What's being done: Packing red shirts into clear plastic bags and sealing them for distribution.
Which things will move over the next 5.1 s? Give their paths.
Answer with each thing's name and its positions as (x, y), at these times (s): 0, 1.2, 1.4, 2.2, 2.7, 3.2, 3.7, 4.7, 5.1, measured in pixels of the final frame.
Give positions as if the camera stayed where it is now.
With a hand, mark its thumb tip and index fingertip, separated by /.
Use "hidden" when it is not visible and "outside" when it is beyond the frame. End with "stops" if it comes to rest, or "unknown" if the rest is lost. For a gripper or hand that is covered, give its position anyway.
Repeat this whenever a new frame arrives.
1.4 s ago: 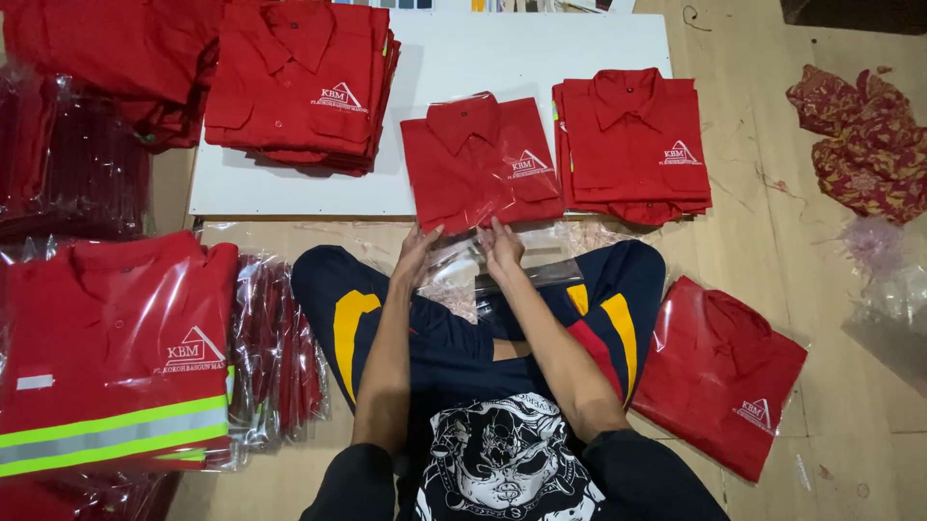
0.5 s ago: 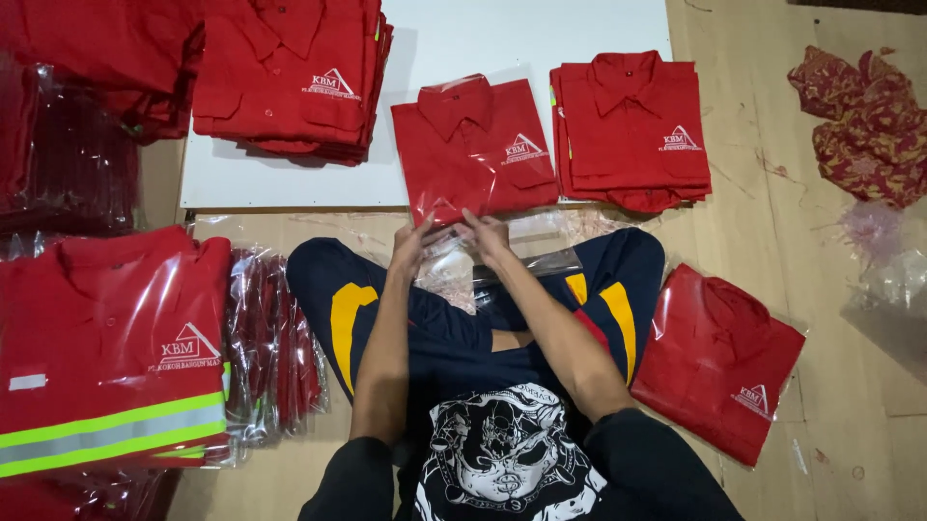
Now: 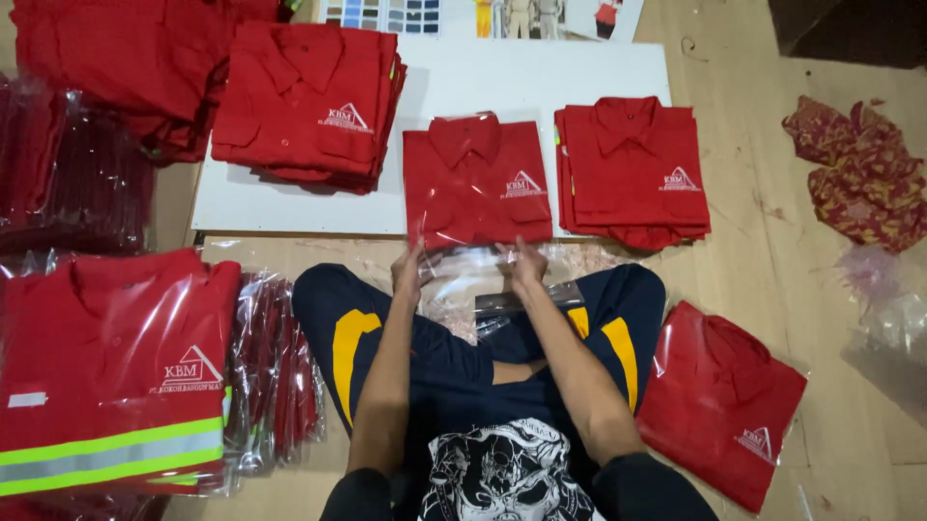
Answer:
folded red shirt in clear plastic bag: (475, 182) (476, 177) (477, 179) (477, 169) (476, 182) (519, 148) (478, 163) stops
left hand: (423, 232)/(420, 237) (419, 233)/(415, 235) (426, 234)/(417, 233) (421, 231)/(421, 238) (411, 235)/(422, 251) (401, 238)/(421, 248) (394, 233)/(415, 241) (418, 235)/(408, 233) (416, 237)/(406, 239)
right hand: (520, 231)/(519, 243) (479, 221)/(475, 238) (472, 223)/(470, 238) (491, 223)/(489, 241) (495, 217)/(496, 231) (510, 145)/(531, 131) (475, 243)/(471, 211) (510, 252)/(521, 214) (508, 239)/(514, 217)

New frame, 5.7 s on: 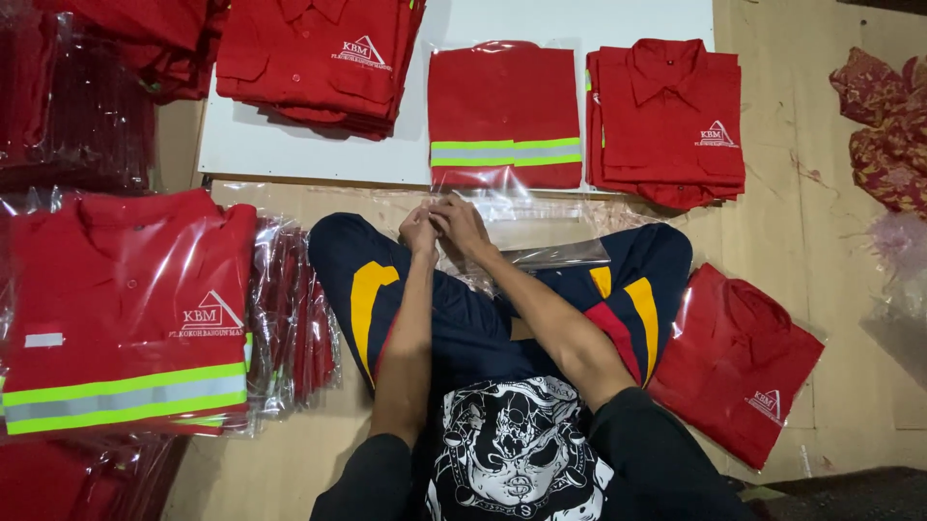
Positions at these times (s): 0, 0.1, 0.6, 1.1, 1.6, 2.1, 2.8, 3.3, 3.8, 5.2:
right hand: (433, 216)/(429, 213) (434, 215)/(429, 211) (435, 212)/(433, 209) (435, 211)/(437, 210) (462, 235)/(466, 235) (529, 211)/(525, 213) (607, 197)/(601, 207) (599, 207)/(606, 212) (606, 215)/(626, 199) (600, 213)/(616, 201)

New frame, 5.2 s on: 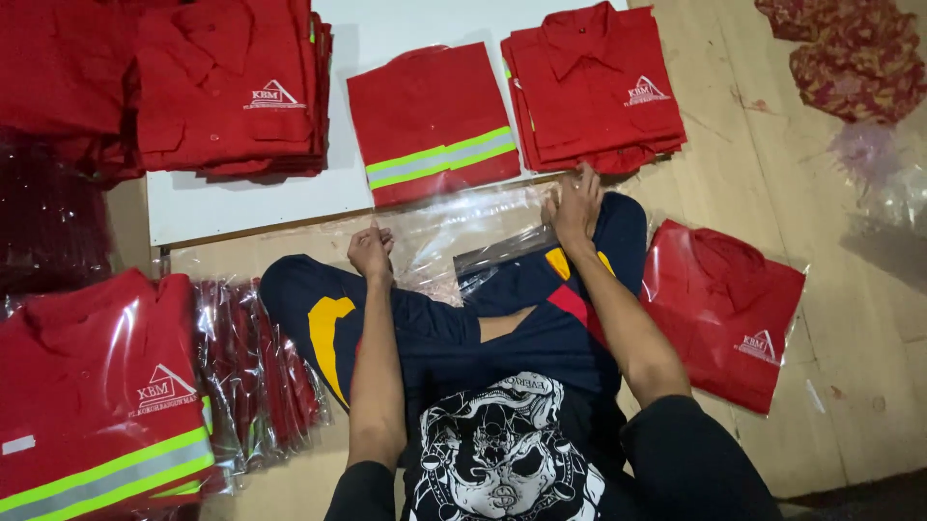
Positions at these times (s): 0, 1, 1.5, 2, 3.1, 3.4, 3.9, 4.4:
right hand: (547, 197)/(558, 182) (572, 193)/(575, 191) (570, 186)/(566, 189) (583, 189)/(584, 191) (533, 198)/(534, 197) (532, 200)/(532, 200) (525, 205)/(524, 201) (526, 206)/(524, 200)

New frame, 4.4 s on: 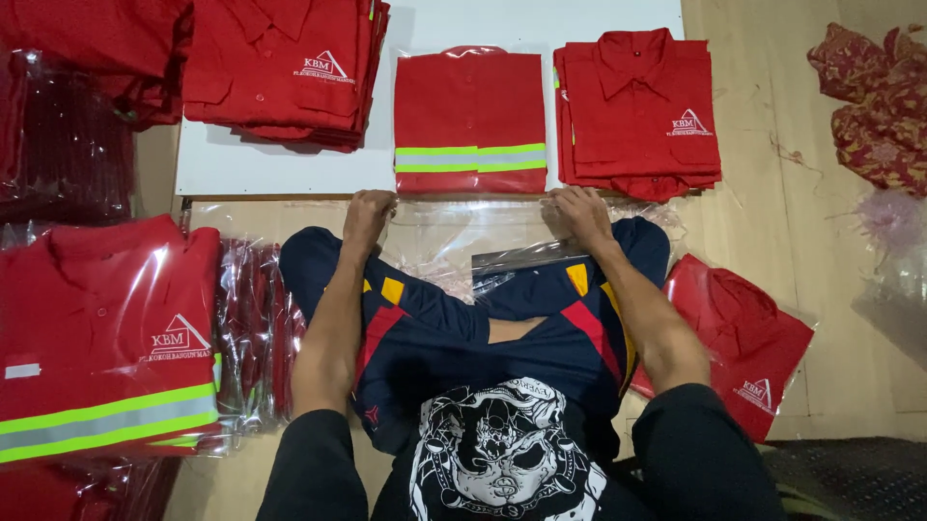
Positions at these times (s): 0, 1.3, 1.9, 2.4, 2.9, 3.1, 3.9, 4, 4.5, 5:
left hand: (395, 203)/(397, 205) (392, 184)/(392, 186) (388, 183)/(389, 190) (387, 180)/(388, 186) (394, 184)/(390, 185) (390, 183)/(389, 185) (389, 187)/(391, 191) (388, 186)/(392, 192) (382, 179)/(383, 188) (391, 174)/(391, 184)
right hand: (553, 208)/(552, 202) (554, 175)/(554, 175) (545, 172)/(552, 177) (552, 171)/(558, 175) (555, 172)/(556, 176) (554, 177)/(556, 182) (556, 187)/(557, 190) (552, 184)/(551, 189) (547, 184)/(544, 190) (540, 177)/(532, 193)

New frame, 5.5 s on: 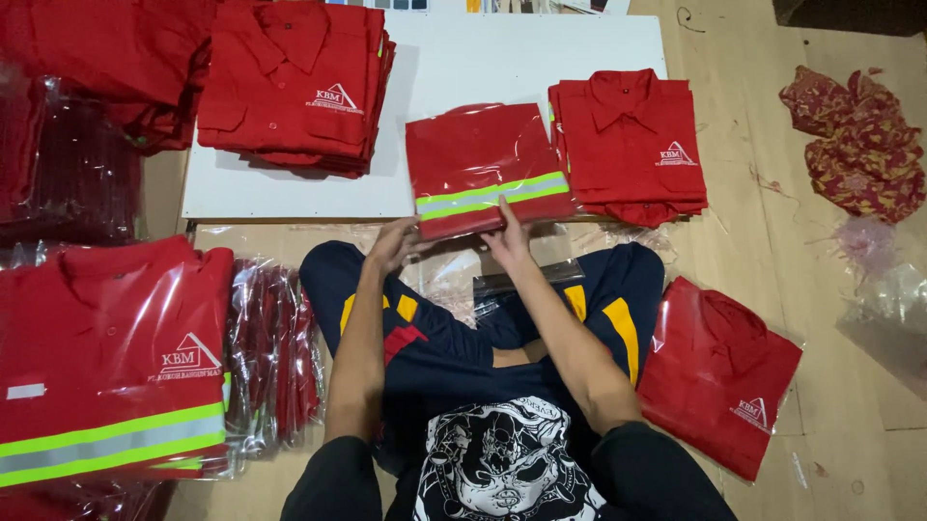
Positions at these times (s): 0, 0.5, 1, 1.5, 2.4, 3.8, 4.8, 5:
folded red shirt in clear plastic bag: (485, 168) (489, 68) (463, 164) (476, 180) (482, 190) (477, 201) (459, 228) (470, 223)
left hand: (420, 212)/(421, 217) (405, 209)/(411, 213) (419, 213)/(411, 196) (452, 217)/(441, 202) (475, 197)/(470, 171) (471, 185)/(467, 157) (427, 235)/(406, 243) (436, 218)/(418, 222)
right hand: (497, 200)/(516, 206) (497, 147)/(487, 91) (467, 226)/(462, 190) (487, 209)/(502, 195) (483, 194)/(491, 167) (483, 178)/(493, 154) (504, 195)/(527, 176) (513, 209)/(528, 199)

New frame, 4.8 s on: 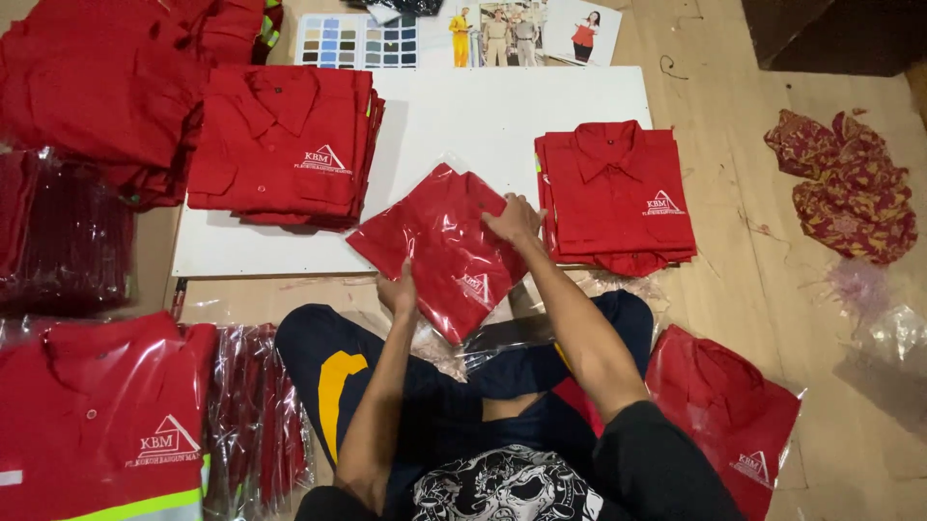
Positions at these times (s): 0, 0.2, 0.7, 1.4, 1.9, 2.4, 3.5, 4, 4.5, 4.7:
folded red shirt in clear plastic bag: (442, 249) (452, 243) (672, 311) (702, 410) (708, 415) (697, 413) (696, 413) (696, 409) (691, 410) (688, 415)
left hand: (411, 257)/(391, 267) (418, 240)/(401, 245) (667, 273)/(679, 238) (630, 399)/(660, 373) (660, 388)/(682, 358) (666, 394)/(687, 363) (665, 403)/(696, 370) (658, 400)/(692, 368) (659, 401)/(690, 369) (668, 411)/(701, 375)
right hand: (483, 214)/(504, 195) (493, 226)/(507, 216) (708, 331)/(738, 354) (692, 364)/(721, 356) (700, 380)/(727, 374) (695, 387)/(728, 386) (700, 403)/(739, 409) (701, 402)/(739, 408) (695, 402)/(731, 408) (705, 394)/(739, 402)

